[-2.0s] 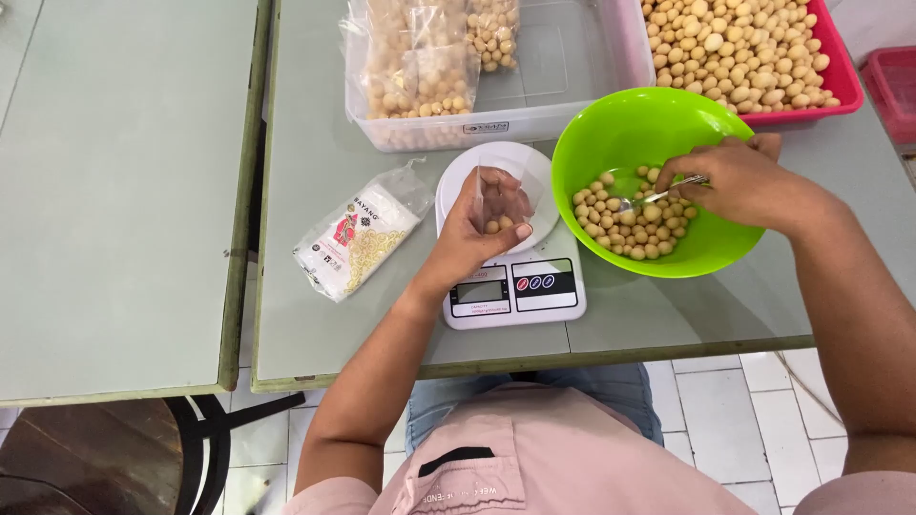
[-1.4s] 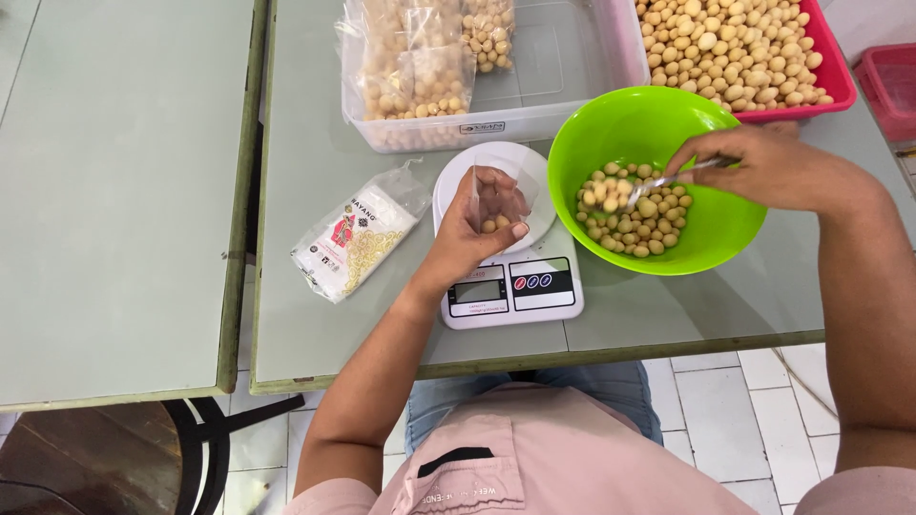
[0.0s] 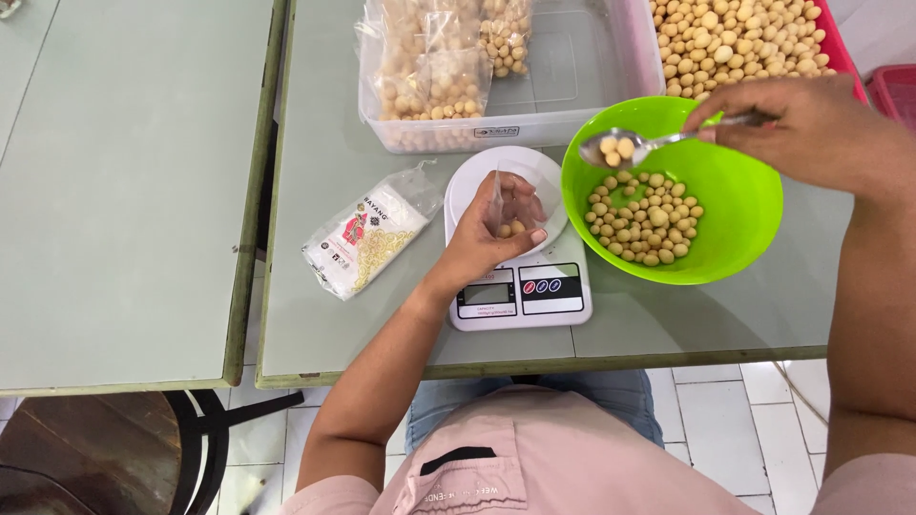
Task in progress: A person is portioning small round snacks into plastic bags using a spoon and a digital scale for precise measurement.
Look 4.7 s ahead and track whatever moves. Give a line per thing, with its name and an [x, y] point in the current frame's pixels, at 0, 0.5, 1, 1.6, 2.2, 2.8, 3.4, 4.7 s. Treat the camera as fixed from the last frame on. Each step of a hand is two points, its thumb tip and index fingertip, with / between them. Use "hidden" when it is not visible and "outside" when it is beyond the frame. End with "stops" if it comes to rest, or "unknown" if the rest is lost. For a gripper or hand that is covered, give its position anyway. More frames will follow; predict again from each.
metal spoon: [673, 139] [609, 126] [690, 161] [682, 203] [676, 183] [680, 173] [686, 170] [683, 107]
right hand: [712, 136]/[691, 131] [653, 120]/[625, 119] [735, 150]/[704, 156] [703, 191]/[682, 202] [701, 178]/[686, 183] [711, 170]/[690, 173] [712, 164]/[699, 172] [726, 100]/[712, 91]

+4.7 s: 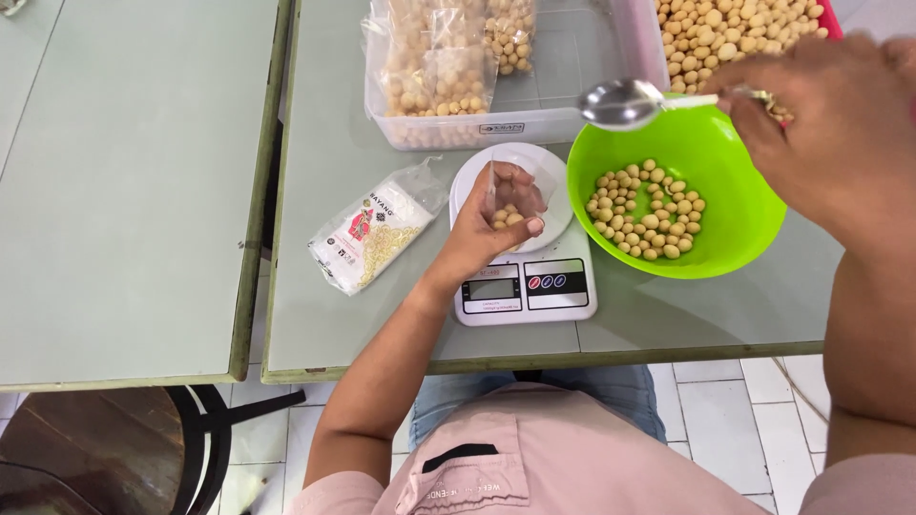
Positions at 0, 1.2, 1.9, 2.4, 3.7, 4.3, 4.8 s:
metal spoon: [687, 102] [692, 150] stops
small clear plastic bag of round snacks: [512, 200] [510, 194] [563, 58] [563, 46] [572, 48] [562, 71] [603, 18]
left hand: [542, 224]/[526, 186] [497, 156]/[546, 155] [551, 76]/[545, 67] [541, 96]/[522, 64] [544, 88]/[541, 61] [524, 61]/[517, 95] [547, 100]/[533, 85]
right hand: [730, 94]/[715, 86] [636, 187]/[620, 168] [555, 124]/[557, 66] [573, 117]/[562, 59] [559, 121]/[563, 51] [555, 160]/[548, 85] [572, 97]/[596, 22]

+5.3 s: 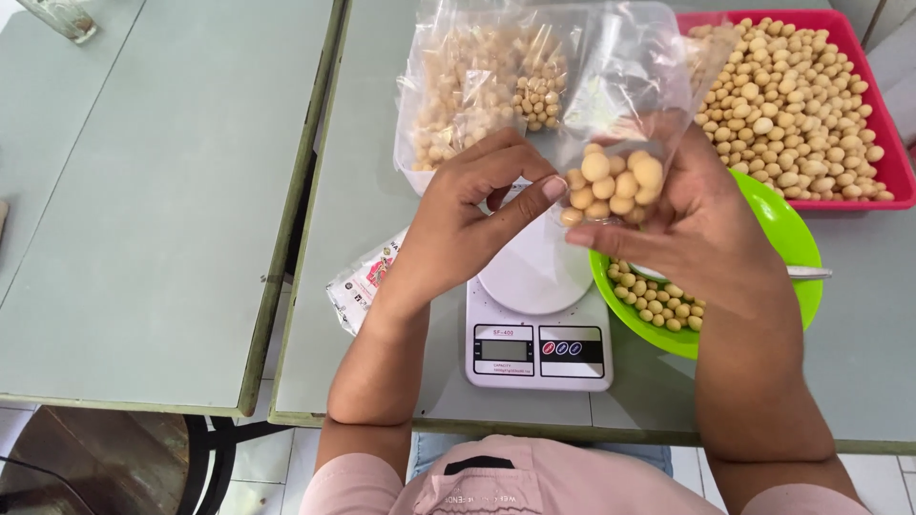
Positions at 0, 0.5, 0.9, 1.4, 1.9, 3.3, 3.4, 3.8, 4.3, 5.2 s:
small clear plastic bag of round snacks: [627, 147] [645, 141] [660, 135] [669, 134] [688, 144] [607, 146] [611, 141] [600, 149] [586, 156] [557, 215]
left hand: [559, 185]/[558, 199] [570, 197]/[550, 188] [568, 216]/[565, 220] [573, 201]/[569, 205] [592, 214]/[590, 212] [583, 197]/[578, 147] [585, 198]/[580, 148] [571, 180]/[568, 137] [549, 163]/[565, 167] [565, 256]/[567, 223]
right hand: [584, 244]/[627, 155] [587, 233]/[632, 139] [589, 223]/[648, 136] [595, 221]/[647, 115] [621, 165]/[667, 148] [612, 182]/[601, 152] [619, 177]/[607, 146] [605, 190]/[590, 155] [601, 194]/[594, 168] [668, 225]/[696, 199]

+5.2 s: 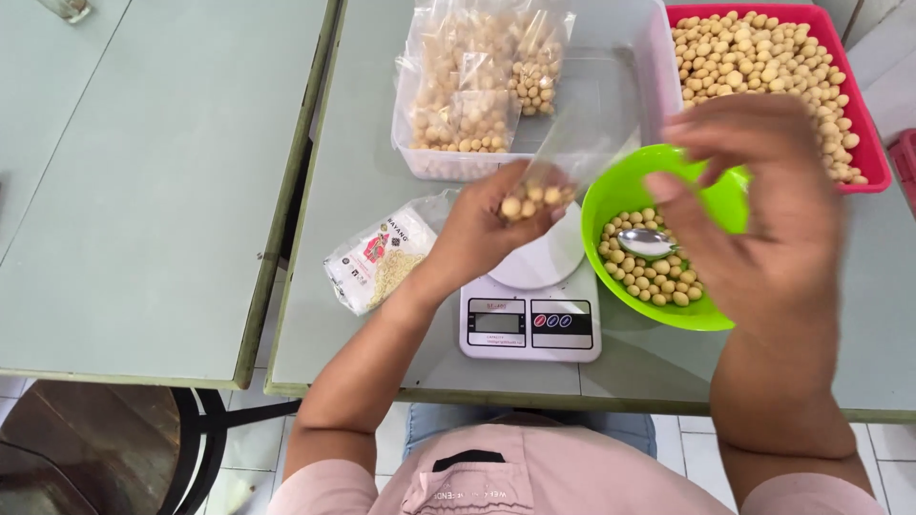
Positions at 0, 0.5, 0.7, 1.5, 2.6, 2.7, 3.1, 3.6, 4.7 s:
metal spoon: [680, 246] [680, 246] [680, 246] [680, 246] [704, 237] [729, 223] [725, 211] [699, 256] [713, 232]
small clear plastic bag of round snacks: [551, 179] [541, 225] [549, 245] [543, 254] [551, 249] stops
left hand: [558, 218]/[561, 186] [545, 241]/[552, 218] [548, 257]/[557, 228] [534, 273]/[540, 235] [543, 276]/[544, 235] stops
right hand: [653, 172]/[679, 145] [575, 242]/[594, 215] [566, 254]/[561, 243] [573, 269]/[543, 235] [734, 235]/[734, 268] [785, 228]/[759, 241] [772, 226]/[745, 213] [700, 250]/[686, 261] [728, 228]/[729, 238]

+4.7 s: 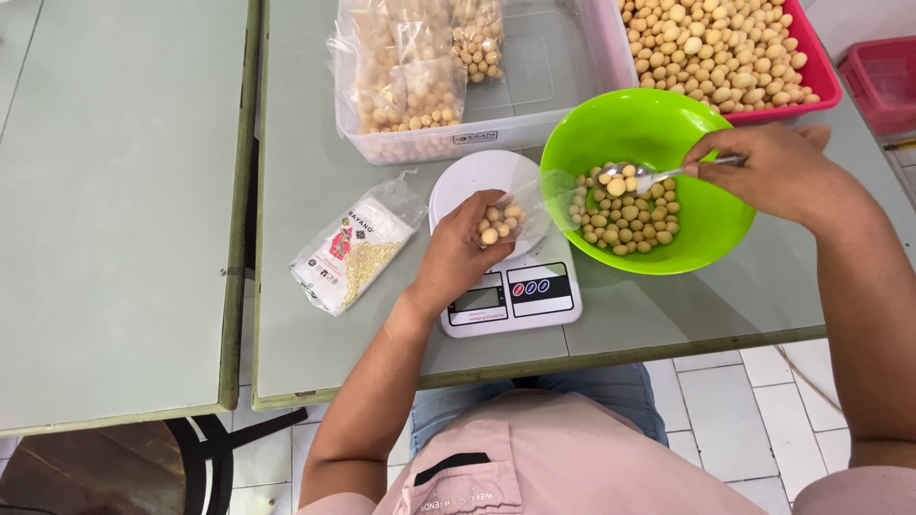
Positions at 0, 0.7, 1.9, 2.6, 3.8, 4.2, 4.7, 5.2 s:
metal spoon: [673, 173] [678, 139] [652, 167] [664, 167] [649, 78] [649, 52] [670, 153] [645, 189]
small clear plastic bag of round snacks: [515, 216] [514, 213] [503, 204] [502, 203] [507, 204] [497, 199] stops
right hand: [686, 166]/[689, 176] [704, 135]/[700, 131] [658, 156]/[658, 162] [676, 160]/[670, 169] [678, 69]/[676, 60] [688, 42]/[681, 44] [703, 131]/[687, 162] [645, 181]/[645, 194]

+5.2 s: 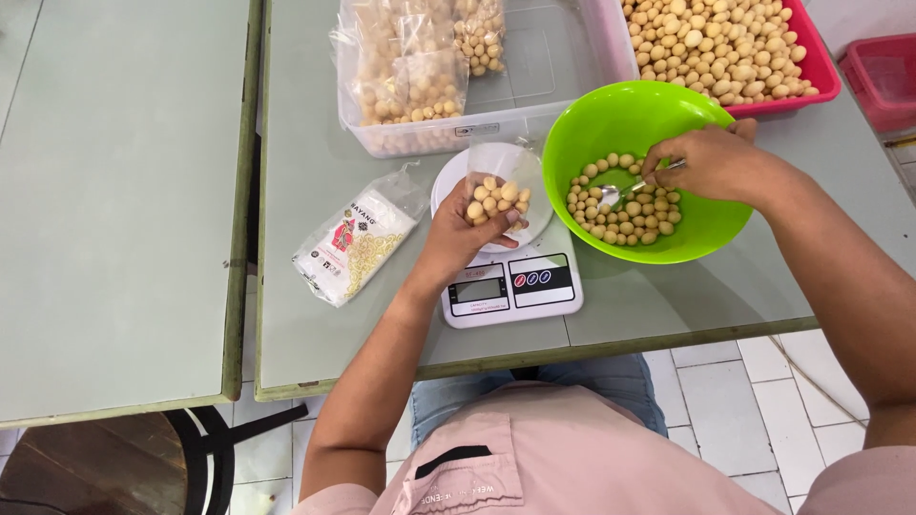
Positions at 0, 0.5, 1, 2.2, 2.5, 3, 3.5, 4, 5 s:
metal spoon: [647, 180] [655, 151] [656, 154] [641, 50] [677, 151] [661, 179] [672, 178] stops
small clear plastic bag of round snacks: [499, 189] [498, 188] [500, 188] [496, 185] [495, 183] [498, 184] [500, 178] [513, 144] [503, 156]
left hand: [515, 217]/[505, 193] [513, 216]/[503, 190] [514, 214]/[502, 191] [513, 217]/[503, 187] [511, 214]/[497, 187] [513, 217]/[498, 188] [515, 213]/[504, 180] [502, 162]/[494, 147] [488, 181]/[473, 133]
right hand: [648, 172]/[647, 185] [667, 142]/[667, 152] [667, 144]/[666, 159] [672, 36]/[671, 34] [672, 154]/[690, 146] [677, 170]/[674, 180] [608, 174]/[600, 158] [536, 127]/[513, 118] [519, 160]/[505, 132]

